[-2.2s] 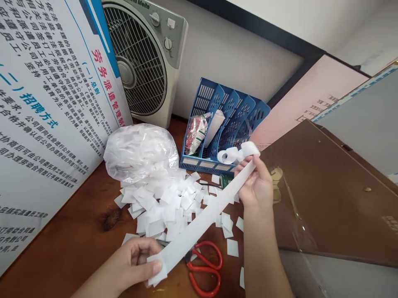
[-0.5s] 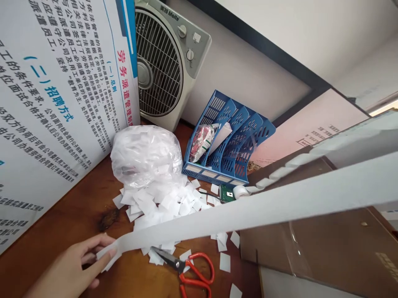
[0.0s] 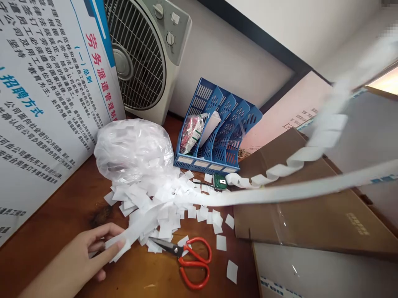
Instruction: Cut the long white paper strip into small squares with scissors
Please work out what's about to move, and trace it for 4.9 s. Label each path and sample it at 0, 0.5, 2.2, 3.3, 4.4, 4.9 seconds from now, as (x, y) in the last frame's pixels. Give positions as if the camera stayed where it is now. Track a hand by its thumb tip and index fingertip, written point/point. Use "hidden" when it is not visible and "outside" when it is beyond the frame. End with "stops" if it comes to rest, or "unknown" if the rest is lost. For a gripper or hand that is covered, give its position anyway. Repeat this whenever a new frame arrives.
long white paper strip: (267, 195) (216, 200) (196, 168) (203, 185) (207, 185) (207, 189)
red-handled scissors: (185, 256) (185, 256) (185, 256) (185, 256) (187, 256) (213, 247)
small white paper square: (118, 247) (130, 277) (150, 268) (135, 248) (143, 240) (169, 248)
left hand: (129, 249)/(125, 243) (140, 271)/(140, 271) (161, 257)/(157, 261) (141, 241)/(141, 235) (151, 236)/(152, 229) (174, 244)/(172, 239)

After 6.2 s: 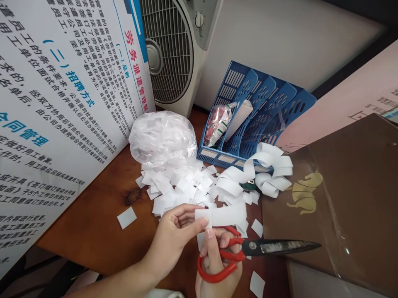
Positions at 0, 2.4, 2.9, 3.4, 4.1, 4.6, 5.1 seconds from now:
long white paper strip: (235, 184) (235, 187) (235, 188) (234, 188) (235, 188) (235, 187) (249, 173)
red-handled scissors: (241, 250) hidden hidden (204, 273) (202, 276) (202, 276) (210, 274)
small white paper square: (203, 219) (183, 231) (183, 230) (184, 231) (183, 231) (182, 232) (181, 221)
left hand: (209, 218)/(206, 211) (188, 227)/(186, 228) (188, 227)/(186, 227) (188, 228)/(186, 228) (188, 229)/(186, 228) (187, 228)/(185, 227) (185, 220)/(185, 217)

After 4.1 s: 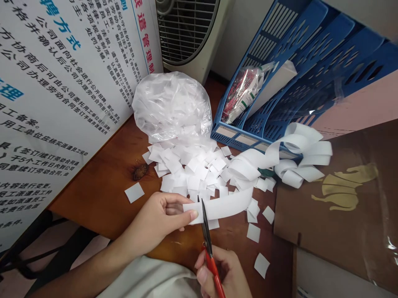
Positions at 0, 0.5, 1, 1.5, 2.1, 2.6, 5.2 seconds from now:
long white paper strip: (250, 172) (251, 171) (272, 158) (272, 158) (267, 163) (259, 163) (255, 171)
red-handled scissors: (209, 252) (209, 252) (217, 251) (250, 245) (263, 214) (280, 220) hidden
small white paper square: (193, 214) (192, 214) (192, 204) hidden hidden (214, 223) (201, 211)
left hand: (199, 212)/(196, 210) (199, 212)/(195, 209) (197, 203)/(196, 199) (228, 176)/(223, 175) (232, 203)/(233, 210) (219, 218)/(219, 223) (206, 211)/(199, 214)
right hand: (195, 269)/(197, 275) (191, 266)/(203, 275) (200, 257)/(206, 267) (234, 241)/(228, 247) (252, 206)/(241, 209) (265, 211)/(261, 214) unknown

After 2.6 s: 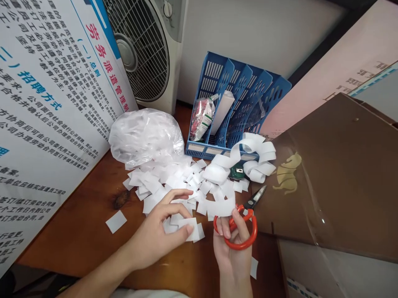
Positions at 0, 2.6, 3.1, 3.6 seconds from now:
long white paper strip: (229, 170) (224, 177) stops
red-handled scissors: (244, 214) hidden hidden (200, 261)
small white paper square: (188, 229) (180, 223) stops
left hand: (192, 224)/(193, 228) (182, 221)/(179, 227) (185, 224)/(181, 230) (184, 224)/(179, 227)

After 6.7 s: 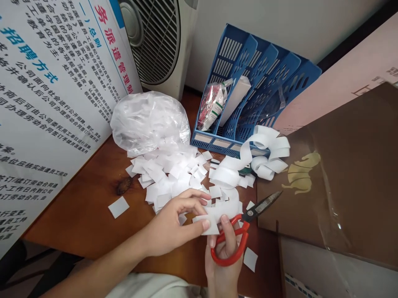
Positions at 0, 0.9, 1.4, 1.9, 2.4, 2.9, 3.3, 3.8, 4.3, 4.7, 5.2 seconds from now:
long white paper strip: (236, 171) (235, 171) (234, 172) (231, 169) stops
red-handled scissors: (243, 223) (237, 225) (237, 225) (231, 232) (224, 239) (215, 246) (209, 252) stops
small white paper square: (204, 224) (206, 215) (206, 214) (195, 207) (190, 209) (191, 216) stops
left hand: (210, 221)/(207, 226) (211, 214)/(210, 214) (209, 212)/(210, 211) (197, 205)/(197, 203) (192, 208)/(192, 207) (193, 215)/(193, 214) stops
right hand: (222, 219)/(226, 227) (217, 217)/(219, 222) (214, 216)/(218, 223) (215, 230)/(216, 231) unknown

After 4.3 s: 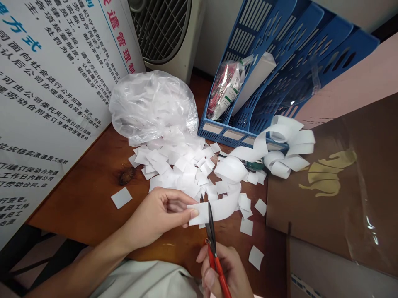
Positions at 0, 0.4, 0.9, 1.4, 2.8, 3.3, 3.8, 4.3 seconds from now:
long white paper strip: (243, 164) (242, 164) (243, 164) (243, 165) (252, 163) (245, 164) stops
red-handled scissors: (213, 248) (211, 248) (210, 248) (209, 248) (249, 225) (256, 222) (249, 220) (256, 225)
small white paper square: (198, 214) (197, 214) (196, 215) (196, 213) hidden (222, 222) (216, 215) (220, 215)
left hand: (200, 213)/(200, 211) (200, 213)/(198, 212) (199, 214)/(198, 212) (199, 211)/(197, 209) (223, 209)/(225, 210) (224, 224)/(219, 225) (221, 216)/(218, 218) (227, 222)/(224, 220)
right hand: (203, 271)/(199, 263) (202, 272)/(199, 266) (200, 275)/(199, 268) (196, 264)/(200, 273) (239, 222)/(229, 221) (234, 215)/(235, 224) (225, 214)/(229, 222) (228, 216)/(231, 221)

